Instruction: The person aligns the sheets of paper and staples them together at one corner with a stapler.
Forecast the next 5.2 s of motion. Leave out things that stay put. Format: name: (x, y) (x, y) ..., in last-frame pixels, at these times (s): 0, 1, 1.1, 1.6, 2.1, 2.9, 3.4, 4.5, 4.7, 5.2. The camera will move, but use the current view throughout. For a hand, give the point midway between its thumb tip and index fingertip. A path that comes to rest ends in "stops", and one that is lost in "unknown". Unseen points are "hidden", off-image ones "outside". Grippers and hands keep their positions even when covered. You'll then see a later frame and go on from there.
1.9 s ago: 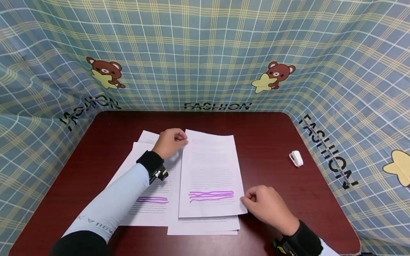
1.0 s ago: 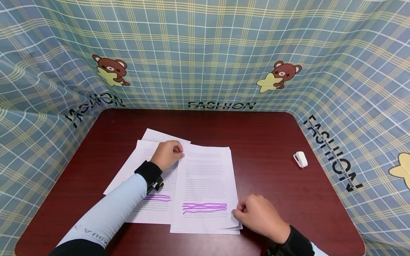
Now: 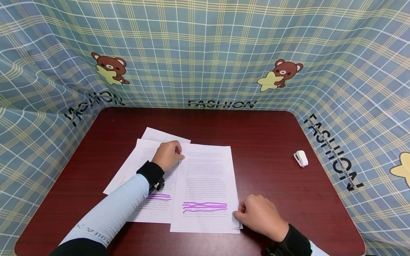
printed sheet with thin purple highlighting: (158, 190) (158, 190) (158, 190) (148, 181) (149, 181) (141, 180) (137, 176) (146, 172) (154, 172) (176, 172)
left hand: (181, 155) (164, 154) (161, 153) (140, 156) (138, 157) (128, 153) (120, 150) (129, 143) (136, 142) (154, 154)
right hand: (242, 217) (228, 197) (225, 194) (213, 179) (214, 171) (205, 167) (196, 165) (180, 157) (187, 155) (209, 153)

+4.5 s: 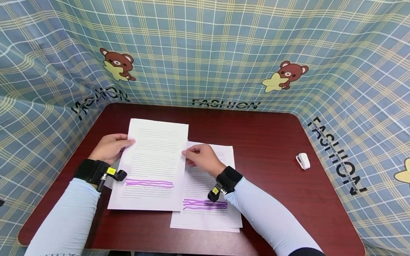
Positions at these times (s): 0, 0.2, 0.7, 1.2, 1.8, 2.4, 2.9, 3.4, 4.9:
printed sheet with thin purple highlighting: (153, 164) (161, 163) (183, 165) (198, 175) (205, 180) (205, 182) (204, 182) (203, 182) (196, 180)
left hand: (133, 139) (140, 139) (158, 151) (171, 162) (180, 169) (181, 172) (179, 174) (179, 173) (175, 169)
right hand: (183, 154) (190, 152) (212, 152) (226, 162) (233, 167) (234, 170) stops

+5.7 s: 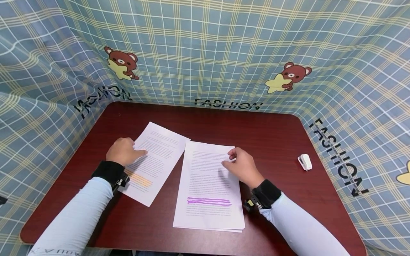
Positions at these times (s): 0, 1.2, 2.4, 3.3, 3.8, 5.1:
printed sheet with orange highlighting: (150, 161) (150, 162) (148, 159) (145, 161) (151, 157) (204, 176)
left hand: (139, 151) (134, 155) (121, 150) (123, 150) (126, 150) (176, 169)
right hand: (226, 159) (175, 167) (173, 167) (165, 164) (177, 155) (231, 171)

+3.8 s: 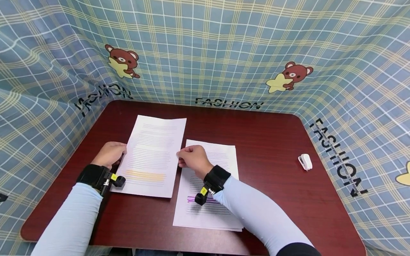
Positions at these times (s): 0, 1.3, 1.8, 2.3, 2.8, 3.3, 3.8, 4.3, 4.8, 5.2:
printed sheet with orange highlighting: (152, 156) (205, 175) (209, 179) (211, 181) (210, 182) (210, 182) (208, 181) (209, 180) (209, 180) (210, 176)
left hand: (126, 149) (177, 168) (182, 174) (183, 176) (181, 173) (183, 173) (182, 172) (182, 173) (182, 172) (183, 167)
right hand: (177, 154) (231, 170) (237, 178) (239, 180) (241, 177) (237, 169) (234, 167) (232, 166) (233, 163) (232, 159)

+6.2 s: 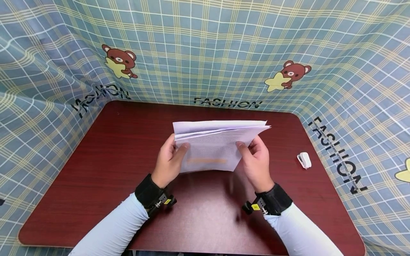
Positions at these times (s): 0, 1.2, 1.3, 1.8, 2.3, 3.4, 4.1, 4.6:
printed sheet with orange highlighting: (213, 149) (213, 149) (213, 152) (213, 140) (214, 142) (211, 167) (207, 176) (207, 177)
stack of white printed sheets: (213, 146) (213, 146) (213, 149) (213, 140) (214, 142) (211, 167) (207, 176) (207, 177)
left hand: (189, 140) (189, 140) (190, 141) (191, 143) (191, 141) (186, 157) (181, 164) (180, 164)
right hand: (239, 138) (239, 140) (238, 142) (235, 141) (233, 143) (231, 159) (235, 169) (280, 154)

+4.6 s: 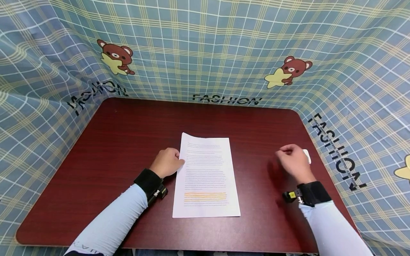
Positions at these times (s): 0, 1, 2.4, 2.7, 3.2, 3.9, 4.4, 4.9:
small white stapler: (307, 156) (302, 154) (261, 151) (252, 149) (241, 149) (236, 151) (234, 152) hidden
right hand: (280, 151) (304, 156) (262, 150) (252, 148) (239, 149) (238, 146) (236, 133) (234, 133)

